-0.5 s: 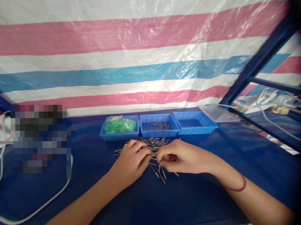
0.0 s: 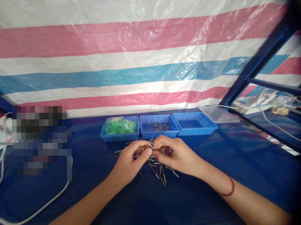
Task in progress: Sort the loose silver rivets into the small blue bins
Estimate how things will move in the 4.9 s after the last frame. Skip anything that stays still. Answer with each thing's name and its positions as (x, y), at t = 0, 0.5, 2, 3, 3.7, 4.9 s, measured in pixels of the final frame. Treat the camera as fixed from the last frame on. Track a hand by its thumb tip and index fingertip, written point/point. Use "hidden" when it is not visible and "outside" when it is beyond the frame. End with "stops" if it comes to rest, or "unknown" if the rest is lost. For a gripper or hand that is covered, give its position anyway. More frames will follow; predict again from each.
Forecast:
silver rivet: hidden hidden hidden (157, 158) (155, 158) (150, 150)
left hand: (149, 151)/(151, 149) (146, 148)/(149, 148) (152, 162)/(150, 165) (152, 158)/(151, 160) (149, 158)/(153, 160) (153, 153)/(152, 157)
right hand: (156, 153)/(156, 154) (153, 152)/(156, 154) (163, 140)/(163, 145) (164, 162)/(166, 162) (164, 163)/(167, 169) (153, 152)/(151, 152)

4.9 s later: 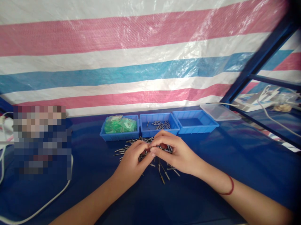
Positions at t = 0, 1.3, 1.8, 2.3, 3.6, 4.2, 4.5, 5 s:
left hand: (153, 151)/(152, 156) (150, 154)/(154, 154) (154, 155)/(155, 157) (153, 154)/(153, 155) (144, 150)/(148, 149) (143, 150)/(148, 149) (143, 150)/(148, 150) (151, 155)/(154, 154)
right hand: (153, 150)/(152, 151) (174, 169)/(175, 173) (158, 153)/(156, 155) (155, 148)/(156, 150) (156, 159)/(155, 163) (155, 159)/(154, 163) (155, 160)/(153, 161) (155, 149)/(155, 153)

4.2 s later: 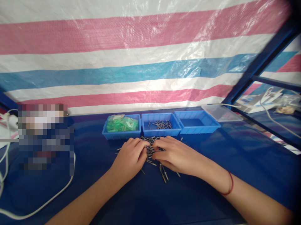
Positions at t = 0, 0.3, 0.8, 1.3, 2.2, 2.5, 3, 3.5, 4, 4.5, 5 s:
silver rivet: hidden hidden (155, 150) (153, 145) (157, 128) hidden hidden hidden hidden hidden hidden
silver rivet: hidden hidden hidden hidden hidden hidden (146, 161) (146, 158) (149, 155) (151, 145) (150, 144)
left hand: (145, 149)/(150, 148) (145, 149)/(150, 149) (153, 154)/(156, 153) (153, 150)/(154, 153) (147, 146)/(149, 143) (143, 146)/(145, 151) (145, 162)/(144, 163) (143, 157)/(142, 160) (146, 158)/(146, 160) (152, 150)/(151, 155) (149, 147)/(147, 149)
right hand: (157, 158)/(156, 161) (156, 159)/(155, 160) (157, 147)/(157, 152) (155, 147)/(156, 148) (163, 131)/(161, 131) (162, 137)/(159, 136) (151, 160)/(152, 162) (151, 159)/(151, 161) (153, 154)/(153, 157) (154, 148)/(154, 150) (156, 144)/(153, 144)

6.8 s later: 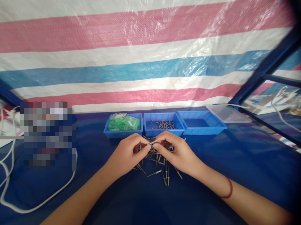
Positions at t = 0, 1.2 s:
silver rivet: (151, 143) (165, 120)
left hand: (148, 147)/(148, 150) (142, 142)/(144, 135)
right hand: (156, 146)/(157, 147) (170, 126)/(168, 125)

